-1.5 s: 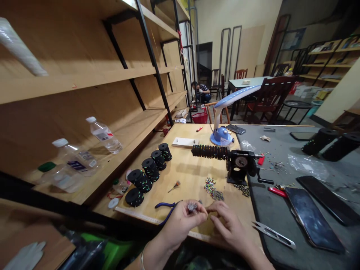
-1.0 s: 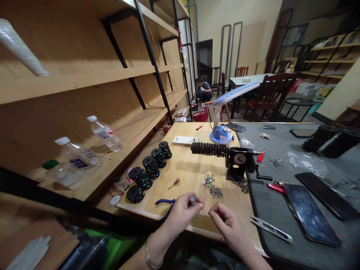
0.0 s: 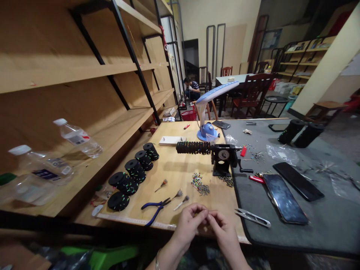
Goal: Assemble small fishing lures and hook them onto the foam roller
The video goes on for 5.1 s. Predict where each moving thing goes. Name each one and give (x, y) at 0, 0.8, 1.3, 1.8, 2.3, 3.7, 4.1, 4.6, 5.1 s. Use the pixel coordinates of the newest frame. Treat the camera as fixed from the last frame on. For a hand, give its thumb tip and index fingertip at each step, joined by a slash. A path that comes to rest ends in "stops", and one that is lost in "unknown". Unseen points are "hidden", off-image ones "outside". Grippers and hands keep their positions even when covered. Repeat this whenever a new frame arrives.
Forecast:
silver thread snips: (253, 218) (244, 220) (220, 230) (222, 228) (227, 237) (258, 216) stops
thin fishing line with small hook: (208, 214) (206, 212) (207, 215) (207, 214) (209, 219) (188, 225) (178, 225) (171, 227) (168, 224)
left hand: (210, 210)/(208, 213) (209, 212)/(206, 219) (212, 220)/(210, 226) (215, 225)/(215, 233) (219, 235)/(221, 244) (186, 221)/(186, 226) (155, 224)/(158, 227) (162, 248)/(170, 236) (165, 249)/(168, 233)
right hand: (206, 214)/(204, 220) (239, 219)/(239, 224) (221, 220)/(214, 238) (225, 225)/(219, 241) (231, 236)/(226, 252) (189, 225)/(189, 231) (184, 225)/(185, 234) (176, 226)/(177, 232) (175, 224)/(173, 229)

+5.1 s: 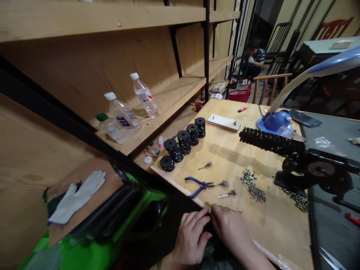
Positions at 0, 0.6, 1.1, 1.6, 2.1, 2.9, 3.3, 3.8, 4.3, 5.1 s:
thin fishing line with small hook: (210, 210) (216, 216) (223, 220) (224, 220) (232, 220) (243, 217) (251, 221) (246, 233) (236, 223) (242, 220)
left hand: (207, 233)/(210, 219) (208, 229)/(214, 211) (211, 231)/(213, 213) (213, 227)/(217, 214) (233, 221)/(229, 230) (240, 219)/(228, 220) (244, 227)/(232, 226) (242, 231)/(231, 229) (231, 223)/(222, 224) (235, 220)/(225, 221)
right hand: (216, 212)/(214, 216) (223, 215)/(223, 221) (236, 223)/(236, 231) (236, 222)/(236, 230) (237, 223)/(233, 225) (256, 220)/(250, 222) (269, 219)/(262, 225) (275, 216)/(265, 202) (243, 223)/(239, 230) (252, 200)/(241, 189)

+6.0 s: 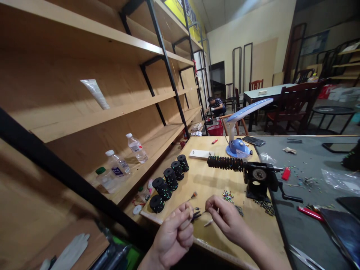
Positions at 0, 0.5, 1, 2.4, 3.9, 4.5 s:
left hand: (188, 209)/(188, 215) (193, 207)/(192, 214) (192, 208)/(191, 213) (194, 206)/(193, 210) (197, 206)/(195, 211) (196, 203)/(195, 209)
right hand: (210, 208)/(209, 213) (214, 205)/(208, 200) (202, 212)/(206, 219) (204, 212)/(203, 217) (205, 209)/(206, 218) (212, 208)/(212, 215)

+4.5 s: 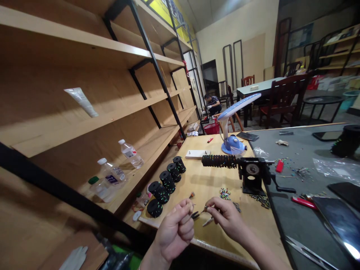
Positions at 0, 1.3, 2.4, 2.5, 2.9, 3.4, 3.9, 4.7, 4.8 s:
thin fishing line with small hook: (200, 211) (198, 212) (203, 212) (204, 212) (204, 211) (204, 212) (205, 211) (207, 213) (207, 213)
left hand: (188, 204)/(188, 210) (190, 205)/(188, 210) (203, 208)/(196, 214) (202, 208)/(196, 214) (201, 207)/(194, 214) (202, 207)/(195, 212) stops
right hand: (207, 207)/(207, 214) (204, 210)/(204, 216) (207, 210)/(209, 217) (209, 211)/(210, 218) (212, 210)/(212, 216) (210, 208)/(208, 218) (210, 212)/(212, 219) (214, 211)/(218, 220) (214, 212)/(217, 221)

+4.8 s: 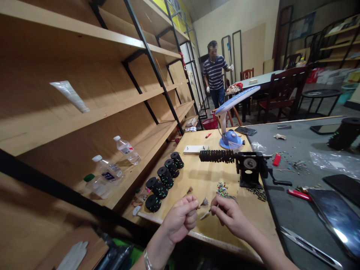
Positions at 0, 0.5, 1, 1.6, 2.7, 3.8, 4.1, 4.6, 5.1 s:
thin fishing line with small hook: (204, 208) (208, 213) (213, 223) (203, 230) (197, 234) (210, 239) (211, 240) (213, 241) (214, 242)
left hand: (199, 202)/(192, 206) (203, 213)/(197, 217) (202, 228)/(203, 235) (199, 228)/(201, 235) (192, 259)/(197, 239) (197, 265)/(199, 241) stops
right hand: (211, 206)/(214, 215) (219, 210)/(218, 217) (228, 223)/(229, 228) (207, 230)/(210, 240) (200, 234)/(202, 240) (218, 234)/(224, 242) (223, 241)/(225, 253) (230, 242)/(234, 252) (229, 240)/(235, 251)

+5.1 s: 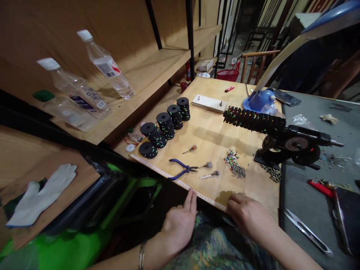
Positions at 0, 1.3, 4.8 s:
thin fishing line with small hook: (211, 201) (219, 207) hidden
left hand: (188, 212)/(195, 194) (216, 205)/(216, 212) (245, 175)/(230, 174)
right hand: (229, 206)/(232, 215) (227, 208)/(222, 212) (351, 161)/(337, 154)

